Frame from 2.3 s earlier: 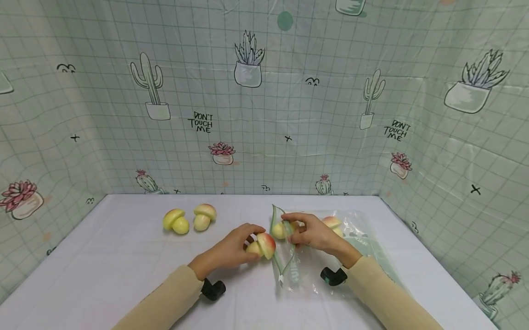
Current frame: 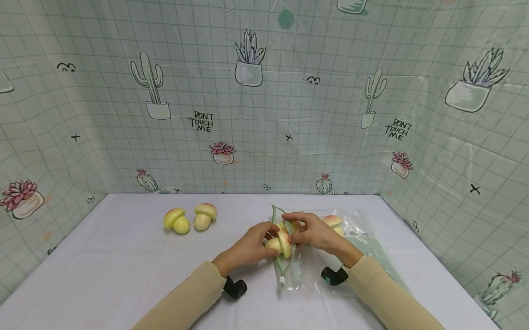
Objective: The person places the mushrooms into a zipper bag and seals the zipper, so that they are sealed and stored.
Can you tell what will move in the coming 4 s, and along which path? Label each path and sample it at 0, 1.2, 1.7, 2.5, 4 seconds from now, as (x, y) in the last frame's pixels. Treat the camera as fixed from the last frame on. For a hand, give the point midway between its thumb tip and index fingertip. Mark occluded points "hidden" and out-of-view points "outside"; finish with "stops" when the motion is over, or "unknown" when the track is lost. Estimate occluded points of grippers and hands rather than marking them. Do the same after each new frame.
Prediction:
yellow toy mushroom with red-tipped cap: (280, 244) (281, 244) (283, 245) (287, 246) (292, 246)

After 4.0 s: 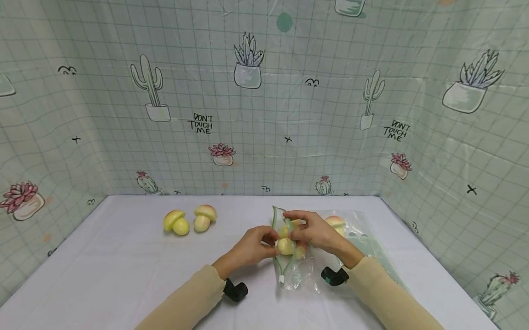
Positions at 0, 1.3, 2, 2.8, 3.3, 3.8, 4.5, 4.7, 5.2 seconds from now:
yellow toy mushroom with red-tipped cap: (204, 217) (204, 217) (204, 217) (202, 215) (200, 216) (206, 217) (214, 222) stops
left hand: (281, 245) (235, 219) (225, 212) (213, 213) (209, 214) (214, 216) (221, 219) stops

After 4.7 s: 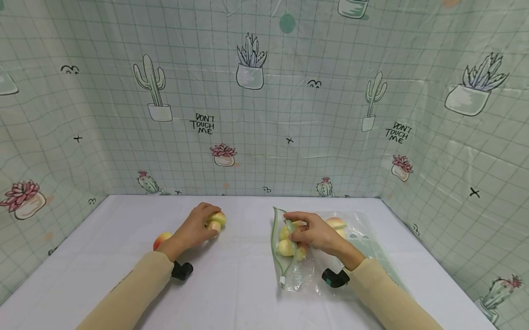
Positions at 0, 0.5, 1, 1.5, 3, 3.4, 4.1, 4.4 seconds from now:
yellow toy mushroom with red-tipped cap: (216, 222) (220, 223) (221, 223) (224, 225) (242, 236) (247, 238) (251, 242) (254, 243)
left hand: (222, 220) (223, 220) (224, 221) (226, 222) (244, 232) (249, 235) (253, 238) (255, 241)

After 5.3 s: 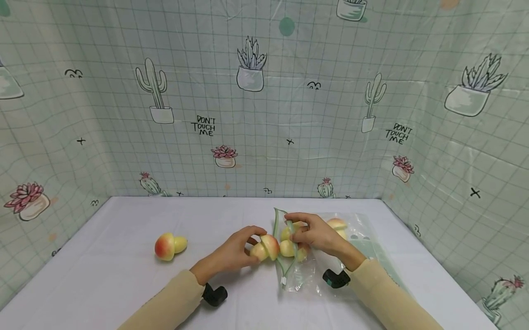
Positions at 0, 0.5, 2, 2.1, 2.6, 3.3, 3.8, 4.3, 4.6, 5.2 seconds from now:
yellow toy mushroom with red-tipped cap: (265, 248) (269, 250) (281, 253) (281, 252) (283, 253) (284, 251) (289, 252) (291, 252) stops
left hand: (265, 245) (268, 247) (281, 248) (282, 248) (284, 248) (280, 249) (284, 250) stops

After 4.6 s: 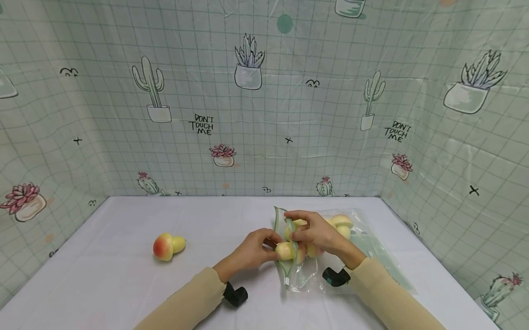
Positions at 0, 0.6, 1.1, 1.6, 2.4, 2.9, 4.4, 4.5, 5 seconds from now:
left hand: (283, 249) (286, 249) (288, 248) (279, 248) (254, 240) (232, 237) (182, 237) (182, 238) (177, 243)

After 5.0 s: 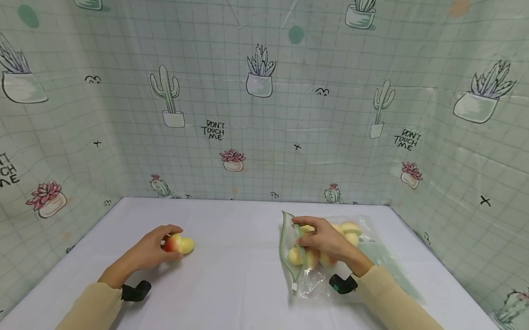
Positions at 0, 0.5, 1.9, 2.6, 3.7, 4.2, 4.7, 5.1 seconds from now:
yellow toy mushroom with red-tipped cap: (177, 245) (179, 245) (201, 248) (222, 249) (247, 254) (253, 254) (262, 252) (269, 251)
left hand: (187, 243) (187, 243) (207, 245) (228, 248) (252, 252) (257, 251) (265, 250) (272, 250)

